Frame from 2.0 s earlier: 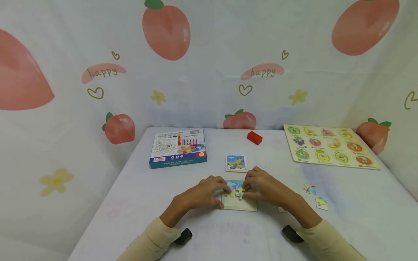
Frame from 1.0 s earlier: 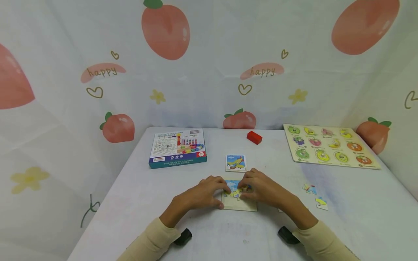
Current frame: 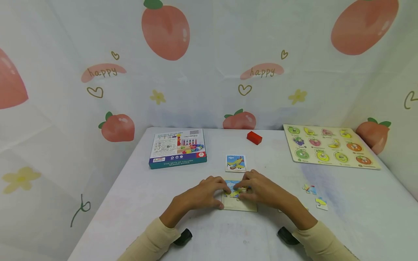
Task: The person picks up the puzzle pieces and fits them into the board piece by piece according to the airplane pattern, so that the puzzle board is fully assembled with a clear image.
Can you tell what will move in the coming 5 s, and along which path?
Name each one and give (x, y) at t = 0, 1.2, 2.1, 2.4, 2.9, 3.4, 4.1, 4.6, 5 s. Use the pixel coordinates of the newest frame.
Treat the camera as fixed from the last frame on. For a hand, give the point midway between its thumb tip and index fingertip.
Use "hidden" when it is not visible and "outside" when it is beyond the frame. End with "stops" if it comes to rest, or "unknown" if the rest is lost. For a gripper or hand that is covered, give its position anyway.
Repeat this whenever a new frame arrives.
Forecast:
blue and yellow puzzle piece: (310, 189) (310, 189) (310, 189) (310, 189) (310, 189) (311, 189) (309, 188) (302, 187) (285, 188)
right hand: (235, 196) (238, 195) (274, 190) (292, 192) (312, 192) (313, 193) (312, 191) (306, 191) (288, 191)

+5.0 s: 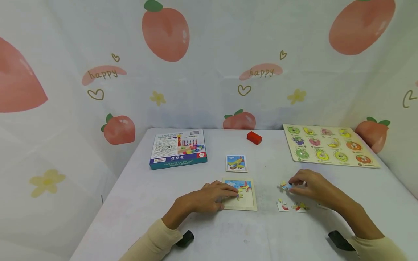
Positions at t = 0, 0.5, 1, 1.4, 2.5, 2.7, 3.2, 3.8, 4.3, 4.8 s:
blue and yellow puzzle piece: (285, 187) (265, 191) (250, 194) (246, 192) stops
right hand: (288, 190) (267, 195) (253, 197) (250, 197) (248, 197) (248, 198) (249, 197) (248, 197) (251, 197) (266, 201)

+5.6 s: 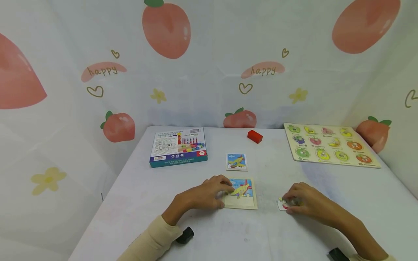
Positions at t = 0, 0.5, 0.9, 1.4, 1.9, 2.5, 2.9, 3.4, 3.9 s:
white puzzle piece with red mark: (283, 204) (283, 204) (280, 204) (268, 194) (247, 193) (233, 194) (230, 197) stops
right hand: (282, 209) (283, 210) (281, 209) (270, 200) (249, 198) (234, 198) (231, 202) stops

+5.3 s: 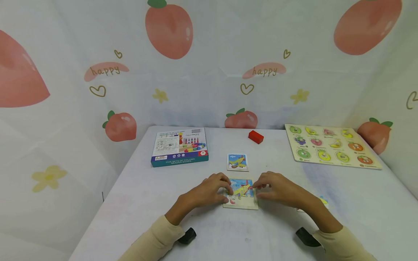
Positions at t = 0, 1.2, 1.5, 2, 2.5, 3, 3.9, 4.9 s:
yellow, red and white puzzle piece: (300, 210) (300, 206) (300, 206) (299, 205) (298, 205) (287, 201) (248, 201) (239, 199)
right hand: (253, 195) (301, 206) (304, 209) (303, 208) (301, 209) (289, 206) (251, 205) (242, 204)

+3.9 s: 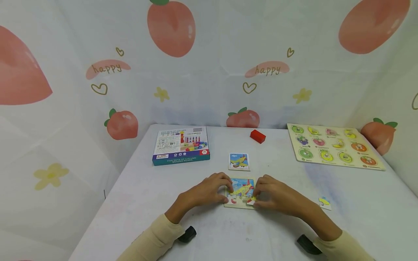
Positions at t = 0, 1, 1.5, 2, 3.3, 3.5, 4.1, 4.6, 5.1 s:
yellow, red and white puzzle piece: (250, 201) (240, 199) stops
right hand: (252, 205) (244, 204) (243, 204) (243, 204) (243, 202) (243, 202) (243, 202) (243, 200) (274, 196)

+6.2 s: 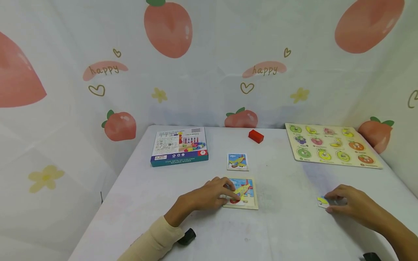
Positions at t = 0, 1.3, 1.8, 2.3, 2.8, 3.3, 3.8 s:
yellow wing tip puzzle piece: (323, 202) (314, 201) (291, 199) (268, 197) (254, 200) (250, 200) (249, 201)
right hand: (325, 205) (319, 207) (294, 206) (271, 202) (256, 205) (253, 206) (251, 206)

